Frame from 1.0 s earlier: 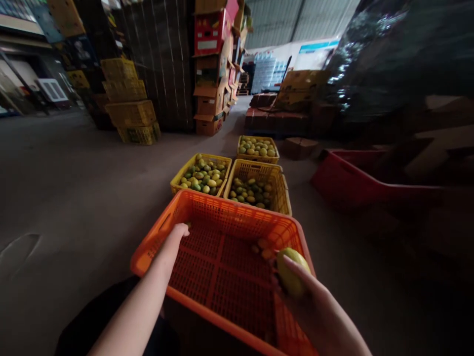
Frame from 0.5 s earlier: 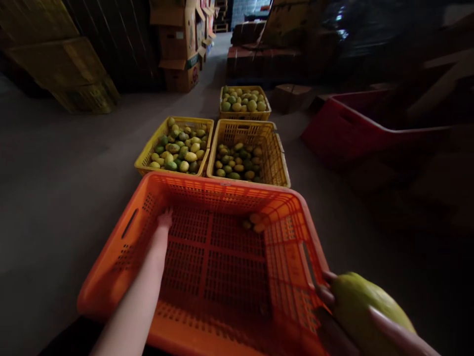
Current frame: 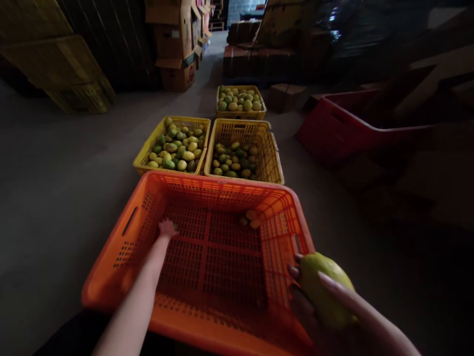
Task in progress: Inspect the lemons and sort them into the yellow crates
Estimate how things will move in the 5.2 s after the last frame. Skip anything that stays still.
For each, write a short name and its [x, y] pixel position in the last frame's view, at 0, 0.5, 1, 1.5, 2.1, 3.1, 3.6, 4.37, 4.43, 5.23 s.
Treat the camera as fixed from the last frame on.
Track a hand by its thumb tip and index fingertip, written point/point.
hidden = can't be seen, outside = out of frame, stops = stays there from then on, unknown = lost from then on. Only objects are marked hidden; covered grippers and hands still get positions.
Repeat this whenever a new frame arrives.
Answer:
yellow lemon with dark spots: [326, 289] [298, 316] [314, 333] [282, 298] [255, 259] [250, 273] [241, 257] [250, 262] [247, 262] [244, 257]
green lemon: hidden [198, 223] [182, 275] [223, 268] [188, 239] [192, 251] [182, 245] [188, 241] [182, 242] [192, 241]
left hand: [179, 233]/[175, 227] [190, 233]/[205, 223] [182, 242]/[191, 254] [222, 236]/[225, 247] [181, 232]/[186, 221] [182, 235]/[196, 234] [178, 233]/[186, 245] [172, 226]/[185, 235] [166, 224]/[177, 238] [176, 221]/[190, 231]
right hand: [310, 274]/[299, 256] [267, 299]/[272, 279] [307, 281]/[296, 298] [276, 256]/[272, 266] [266, 238]/[260, 238] [259, 238]/[255, 259] [250, 236]/[248, 240] [259, 240]/[249, 252] [262, 238]/[252, 255] [251, 237]/[248, 243]

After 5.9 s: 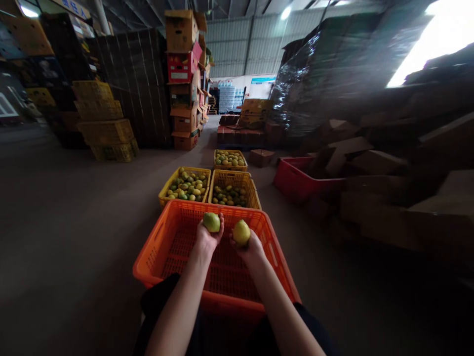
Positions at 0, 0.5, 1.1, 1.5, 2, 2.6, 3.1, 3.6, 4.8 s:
yellow lemon with dark spots: [241, 233] [238, 228] [247, 213] [246, 213] [246, 214] [245, 214] [256, 213] [255, 213] [226, 222]
green lemon: [212, 222] [209, 218] [215, 207] [225, 210] [225, 210] [220, 208] [216, 209] [215, 212] [201, 219]
left hand: [208, 218]/[214, 211] [205, 213]/[209, 211] [223, 210]/[208, 202] [231, 216]/[221, 205] [231, 215]/[221, 205] [210, 200]/[220, 206] [205, 205]/[222, 207] [207, 207]/[223, 207] [194, 213]/[201, 213]
right hand: [242, 227]/[240, 225] [237, 223]/[239, 220] [237, 218]/[251, 207] [239, 218]/[249, 207] [240, 218]/[248, 206] [250, 208]/[248, 211] [263, 206]/[254, 210] [259, 209]/[253, 210] [224, 211]/[224, 215]

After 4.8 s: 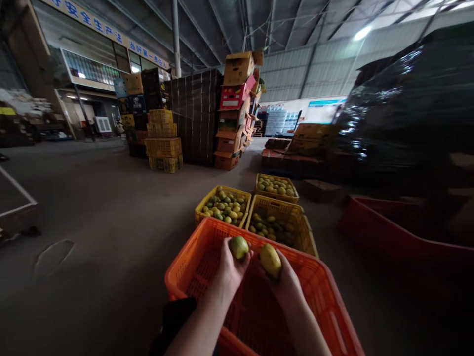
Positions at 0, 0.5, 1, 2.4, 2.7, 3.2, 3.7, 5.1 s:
yellow lemon with dark spots: [270, 260] [291, 274] hidden [306, 257] [308, 256] [304, 265] hidden [288, 271]
green lemon: [238, 247] [257, 252] [264, 253] [273, 243] [273, 239] [265, 239] [256, 247] [257, 253]
left hand: [232, 238]/[240, 240] [248, 244]/[267, 249] [254, 242]/[267, 247] [287, 255]/[265, 235] [281, 249]/[265, 233] [256, 234]/[263, 236] [254, 239]/[260, 238] [248, 236]/[256, 244]
right hand: [267, 246]/[267, 251] [291, 261]/[290, 266] unknown

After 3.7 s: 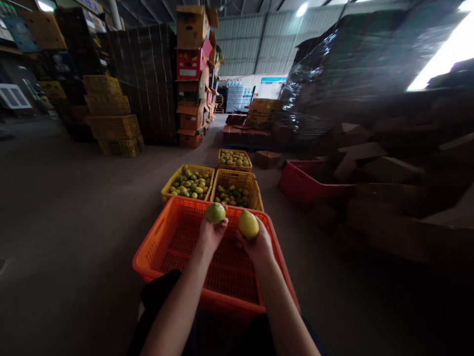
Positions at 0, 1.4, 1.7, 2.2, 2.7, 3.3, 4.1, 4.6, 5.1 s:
yellow lemon with dark spots: hidden [240, 226] [239, 227] [237, 227] [237, 227] [239, 222] [243, 210] stops
green lemon: [216, 213] [217, 217] [221, 222] [220, 221] [217, 220] [213, 215] [223, 205] [217, 199] [217, 203]
left hand: [214, 206]/[218, 205] [208, 205]/[216, 210] [214, 207]/[226, 207] [214, 211]/[219, 207] [210, 214]/[215, 211] [205, 211]/[216, 210] [231, 214]/[216, 196] [217, 204]/[213, 198] [210, 203]/[213, 195]

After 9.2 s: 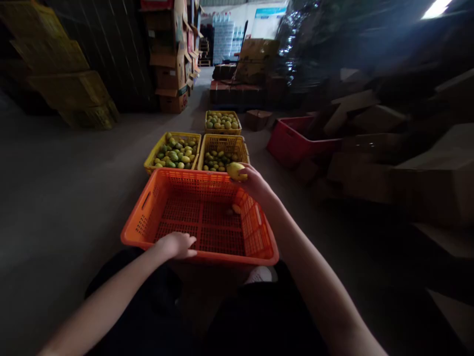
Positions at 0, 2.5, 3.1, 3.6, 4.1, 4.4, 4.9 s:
yellow lemon with dark spots: [236, 171] hidden [232, 198] [232, 190] stops
left hand: [196, 253]/[195, 244] [196, 184]/[204, 175] [194, 171]/[201, 176] [197, 169]/[204, 171] [196, 174]/[205, 174] [193, 174]/[201, 175] [192, 174]/[198, 175]

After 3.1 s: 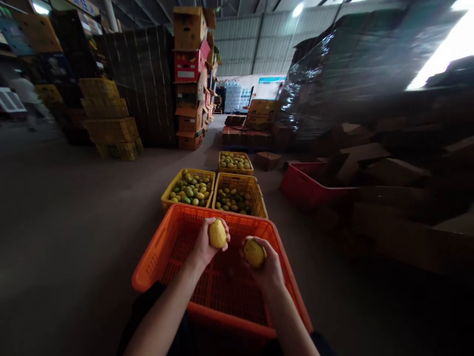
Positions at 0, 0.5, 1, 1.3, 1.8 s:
yellow lemon with dark spots: [253, 252] [252, 243] stops

